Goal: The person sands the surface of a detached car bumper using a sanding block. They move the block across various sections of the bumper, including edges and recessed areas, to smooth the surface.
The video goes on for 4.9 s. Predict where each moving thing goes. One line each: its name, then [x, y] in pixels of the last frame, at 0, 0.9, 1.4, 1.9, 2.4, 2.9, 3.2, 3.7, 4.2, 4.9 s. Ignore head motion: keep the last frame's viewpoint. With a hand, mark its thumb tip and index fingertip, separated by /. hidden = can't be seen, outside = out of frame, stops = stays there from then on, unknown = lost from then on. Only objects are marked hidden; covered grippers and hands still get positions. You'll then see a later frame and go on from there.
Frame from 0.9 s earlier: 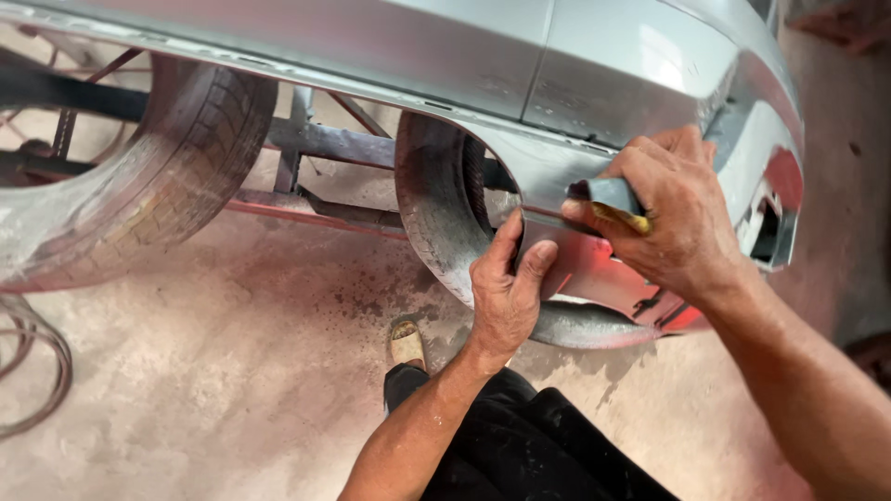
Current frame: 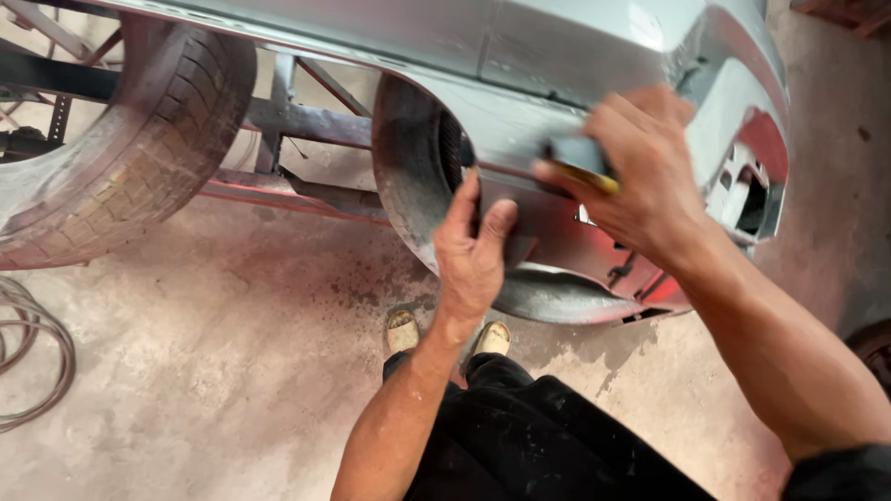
yellow sanding block wrapped in grey sandpaper: [581, 163] [661, 206] [644, 214] [645, 237] [707, 192] [582, 208] [609, 196] [582, 285] [584, 270] [621, 254]
left hand: [508, 205]/[492, 162] [471, 198]/[439, 146] [465, 193]/[431, 144] [466, 192]/[432, 144] [450, 192]/[417, 140] [442, 196]/[409, 146] [435, 196]/[407, 151] [430, 201]/[401, 152] [420, 202]/[386, 153] [423, 184]/[402, 148]
right hand: [558, 179]/[603, 162] [617, 200]/[658, 203] [595, 205]/[640, 209] [602, 230]/[635, 235] [656, 187]/[676, 176] [589, 240]/[630, 178] [597, 232]/[640, 168] [567, 283]/[628, 226] [578, 304]/[625, 243] [618, 262]/[656, 225]

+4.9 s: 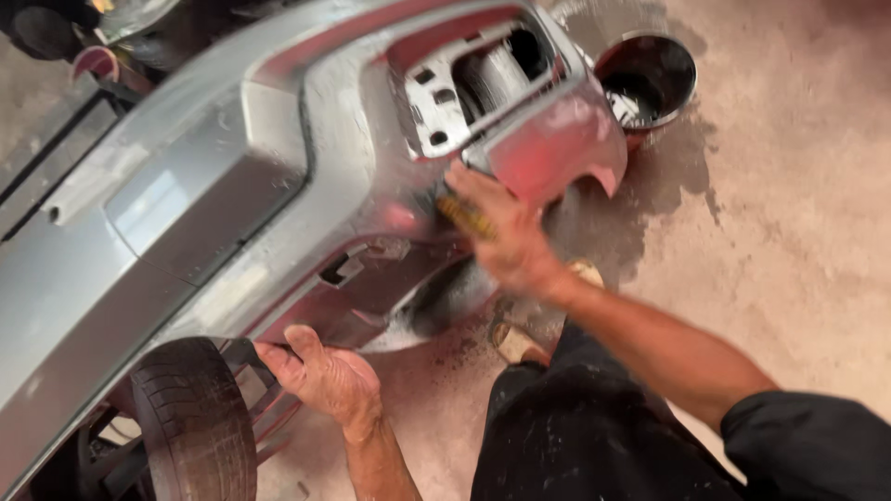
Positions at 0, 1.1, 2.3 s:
yellow sanding block wrapped in grey sandpaper: [457, 210] [454, 270] [513, 232]
left hand: [298, 325]/[266, 319] [374, 225]/[330, 197] [364, 207]/[330, 162]
right hand: [464, 216]/[450, 167] [461, 296]/[465, 235] [490, 243]/[505, 209]

